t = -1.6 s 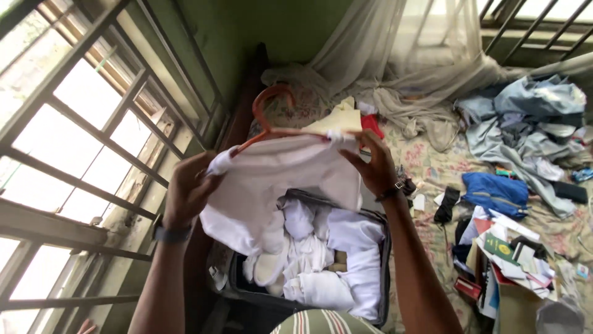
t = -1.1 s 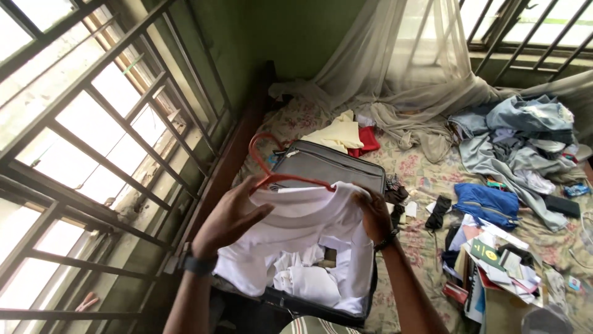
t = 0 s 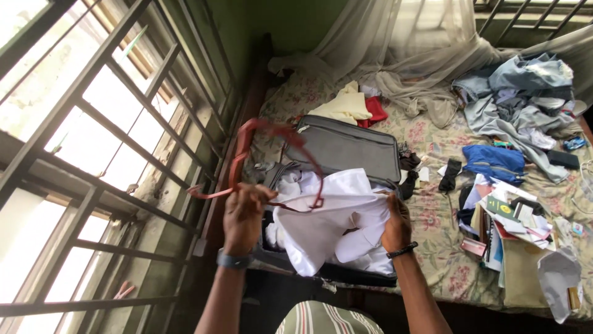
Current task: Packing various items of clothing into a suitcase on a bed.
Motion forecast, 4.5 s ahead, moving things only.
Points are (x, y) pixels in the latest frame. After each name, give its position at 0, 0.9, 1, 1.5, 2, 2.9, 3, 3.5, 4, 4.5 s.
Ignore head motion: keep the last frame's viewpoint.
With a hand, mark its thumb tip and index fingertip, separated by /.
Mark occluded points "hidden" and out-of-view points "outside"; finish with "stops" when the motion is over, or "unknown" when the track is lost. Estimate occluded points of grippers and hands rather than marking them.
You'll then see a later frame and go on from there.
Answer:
orange plastic hanger: (259, 158) (226, 179) (228, 186) (240, 206) stops
white T-shirt: (329, 218) (329, 231) (329, 233) (330, 223) (337, 214) (321, 174) (320, 183) (318, 172) (317, 194) (306, 206)
left hand: (242, 191)/(254, 202) (230, 195)/(232, 191) (227, 201)/(228, 198) (274, 199)/(269, 190) (290, 217)/(289, 210) (181, 114)/(191, 112) (189, 111)/(198, 115) (248, 199)/(213, 212) (267, 157)/(269, 149) (275, 160)/(276, 151)
right hand: (392, 197)/(382, 196) (361, 212)/(353, 219) (361, 216)/(355, 221) (350, 209)/(348, 209) (371, 178)/(372, 170) (441, 124)/(457, 116) (449, 111)/(458, 109) (379, 157)/(408, 145) (406, 134)/(386, 113) (337, 210)/(337, 198)

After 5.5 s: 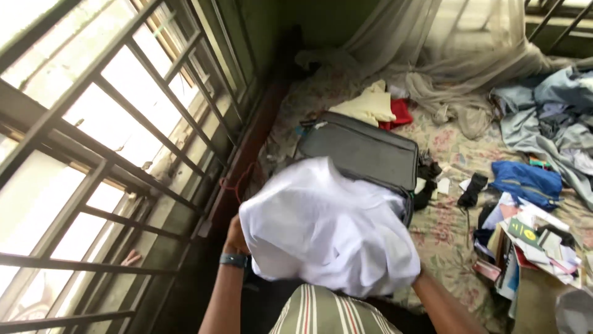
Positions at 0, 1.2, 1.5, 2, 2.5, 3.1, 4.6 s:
white T-shirt: (326, 230) (315, 242) (312, 241) (303, 246) (301, 255) (307, 227) (338, 231)
left hand: (247, 206)/(264, 201) (226, 228)/(227, 233) (216, 224)/(215, 225) (221, 236)/(216, 235) (219, 239)/(217, 239) (195, 199)/(202, 197) (221, 204)/(220, 201)
right hand: (369, 238)/(353, 238) (403, 218)/(398, 225) (405, 221)/(403, 221) (388, 255)/(382, 256) (381, 271)/(374, 274) (422, 217)/(415, 216) (479, 210)/(474, 212)

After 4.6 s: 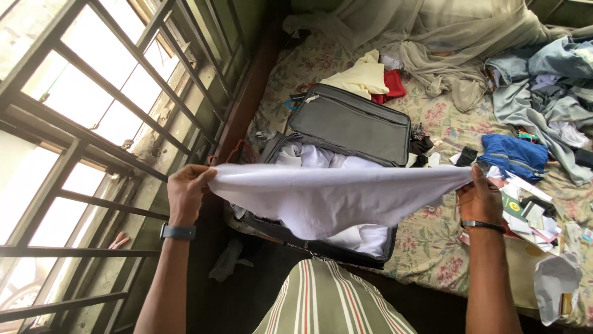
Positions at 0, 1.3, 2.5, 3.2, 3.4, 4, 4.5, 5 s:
white T-shirt: (334, 195) (339, 187) (326, 188) (308, 177) (324, 167) (317, 135) (327, 236) (324, 166)
left hand: (214, 172)/(213, 169) (189, 156)/(187, 154) (326, 157)/(322, 144) (270, 145)/(272, 136) (264, 148)/(265, 140) (224, 80)/(232, 77) (276, 207)/(276, 207) (288, 184)/(281, 176)
right hand: (478, 169)/(472, 171) (491, 174)/(487, 167) (350, 167)/(340, 153) (374, 172)/(379, 156) (385, 163)/(400, 153) (387, 82)/(392, 83) (377, 219)/(374, 202) (382, 183)/(381, 173)

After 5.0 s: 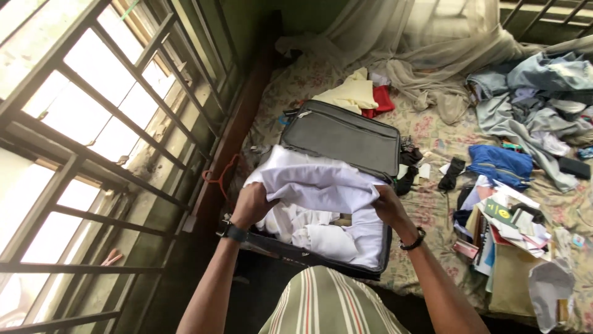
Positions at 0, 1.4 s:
white T-shirt: (315, 183) (307, 234)
left hand: (279, 202)/(272, 194) (279, 222)/(274, 217)
right hand: (372, 198)/(370, 188) (355, 215)/(354, 231)

